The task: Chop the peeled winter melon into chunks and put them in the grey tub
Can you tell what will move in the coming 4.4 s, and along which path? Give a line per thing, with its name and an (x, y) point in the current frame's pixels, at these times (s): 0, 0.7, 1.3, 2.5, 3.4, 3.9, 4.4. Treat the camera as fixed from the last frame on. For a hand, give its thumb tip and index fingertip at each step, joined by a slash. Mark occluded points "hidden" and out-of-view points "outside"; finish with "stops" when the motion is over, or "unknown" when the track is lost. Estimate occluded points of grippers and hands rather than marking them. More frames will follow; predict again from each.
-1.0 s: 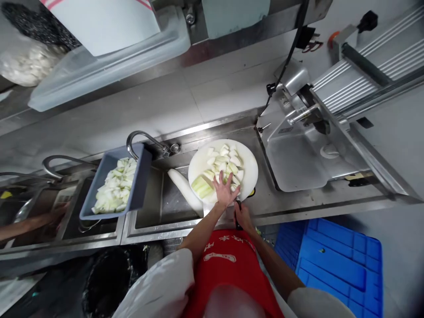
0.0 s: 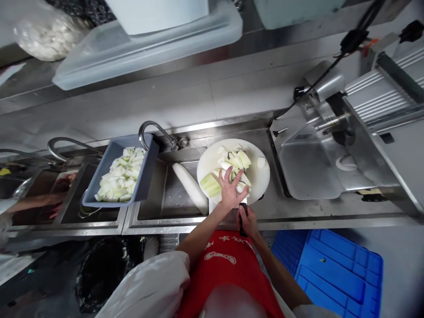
steel cleaver with black handle: (242, 206) (109, 174) (111, 179) (277, 199) (253, 171) (255, 174) (235, 172)
bunch of winter melon chunks: (235, 170) (114, 164) (118, 174) hidden hidden hidden hidden
bunch of winter melon chunks: hidden (240, 161) (240, 161) (240, 161) (242, 153) (247, 153) (230, 142)
left hand: (246, 186)/(242, 171) (110, 169)/(110, 166) (105, 172)/(106, 169) (234, 193)/(237, 189) (253, 159)/(245, 148) (256, 159)/(251, 151) (240, 155)/(235, 144)
right hand: (239, 206)/(239, 214) (113, 184)/(120, 188) (119, 194)/(129, 197) (278, 212)/(280, 220) (253, 174)/(257, 179) (251, 174)/(253, 178) (228, 173)/(236, 178)

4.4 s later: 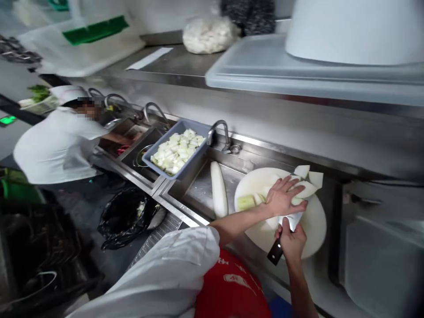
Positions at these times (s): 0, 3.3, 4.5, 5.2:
steel cleaver with black handle: (290, 218) hidden (283, 226) (226, 188)
bunch of winter melon chunks: (301, 184) (177, 152) hidden hidden
bunch of winter melon chunks: (263, 198) (263, 198) (277, 202) (219, 165)
left hand: (305, 203)/(305, 188) (209, 190)/(212, 187) (289, 220)/(284, 207) (226, 175)/(224, 161)

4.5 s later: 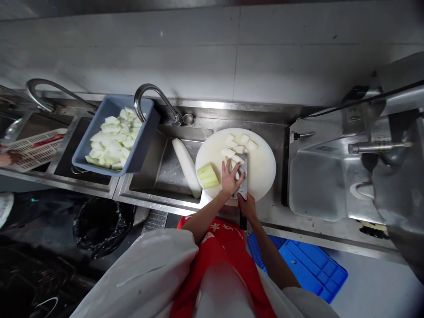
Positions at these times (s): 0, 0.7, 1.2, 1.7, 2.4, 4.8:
steel cleaver with black handle: (242, 181) (169, 168) (81, 139) (178, 159) hidden (200, 163)
bunch of winter melon chunks: (233, 163) (150, 145) (89, 139) (94, 137) hidden hidden
small bunch of winter melon chunks: (241, 142) (241, 142) (241, 142) (241, 142) (235, 145) (109, 138)
left hand: (245, 175)/(240, 164) (162, 154)/(154, 139) (91, 136)/(93, 126) (74, 137)/(88, 134) (231, 146)/(224, 137) (112, 139)/(117, 136)
right hand: (238, 194)/(241, 199) (161, 183)/(171, 188) (97, 151)/(97, 153) (175, 181)/(184, 189) unknown

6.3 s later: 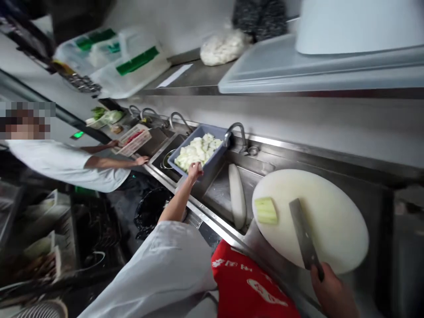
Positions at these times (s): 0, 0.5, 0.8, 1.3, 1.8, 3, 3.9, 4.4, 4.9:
steel cleaver with black handle: (303, 233) (295, 227) (282, 218) (286, 218) (288, 222) (280, 204) stops
pale green winter melon section: (266, 210) (266, 210) (272, 210) (276, 213) (278, 216) (275, 216) (271, 214) stops
left hand: (201, 160)/(200, 163) (253, 208)/(252, 199) (276, 214)/(274, 206) (279, 212)/(281, 213) (280, 212)/(282, 214) (278, 212)/(279, 215) (275, 213)/(275, 214) stops
right hand: (312, 267)/(312, 274) (301, 257)/(300, 263) (290, 246)/(289, 251) (292, 246)/(293, 251) (295, 251)/(296, 257) (284, 227)/(285, 232) (281, 230)/(283, 234) (284, 236)/(285, 240) (281, 232)/(283, 235)

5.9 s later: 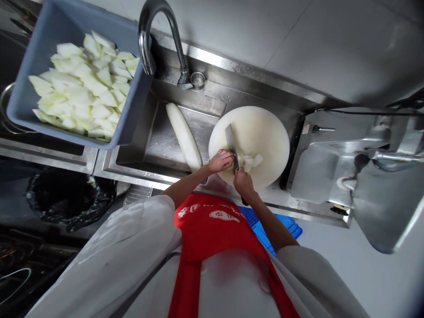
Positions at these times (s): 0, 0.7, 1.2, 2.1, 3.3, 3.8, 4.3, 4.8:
steel cleaver with black handle: (232, 148) (237, 158) (231, 145) (229, 146) (231, 152) (231, 154) (226, 146) (229, 152)
left hand: (234, 162)/(235, 161) (232, 161)/(233, 162) (230, 163)/(230, 164) (228, 163)/(230, 163) (228, 165)/(228, 165) (227, 164)/(228, 164) (226, 163)/(228, 160) (224, 161)/(225, 160)
right hand: (239, 173)/(239, 174) (243, 182)/(244, 184) (236, 170)/(237, 171) (235, 172)/(236, 173) (237, 176)/(238, 178) (237, 179)/(238, 181) (231, 170)/(232, 171) (236, 175)/(237, 176)

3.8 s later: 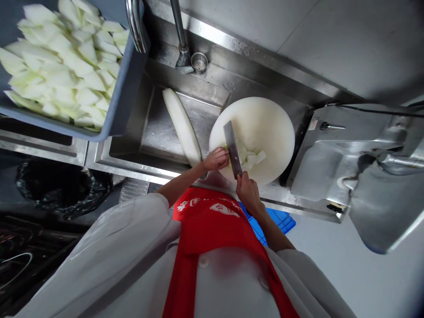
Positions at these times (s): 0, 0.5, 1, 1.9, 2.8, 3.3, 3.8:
steel cleaver with black handle: (233, 150) (228, 141) (231, 148) (231, 154) (249, 147) (263, 172) (270, 187)
pale green winter melon section: (226, 155) (225, 155) (224, 153) (224, 156) (235, 154) (240, 154) (243, 155)
left hand: (228, 161)/(229, 160) (227, 159)/(229, 157) (225, 157)/(226, 157) (226, 158)/(227, 157) (223, 155)/(224, 151) (252, 178)/(264, 161) (249, 165)/(247, 147)
right hand: (239, 177)/(239, 178) (232, 167)/(233, 168) (237, 172)/(238, 173) (241, 182)/(242, 183) (256, 174)/(257, 176) (268, 194)/(270, 193) (264, 198)/(261, 204)

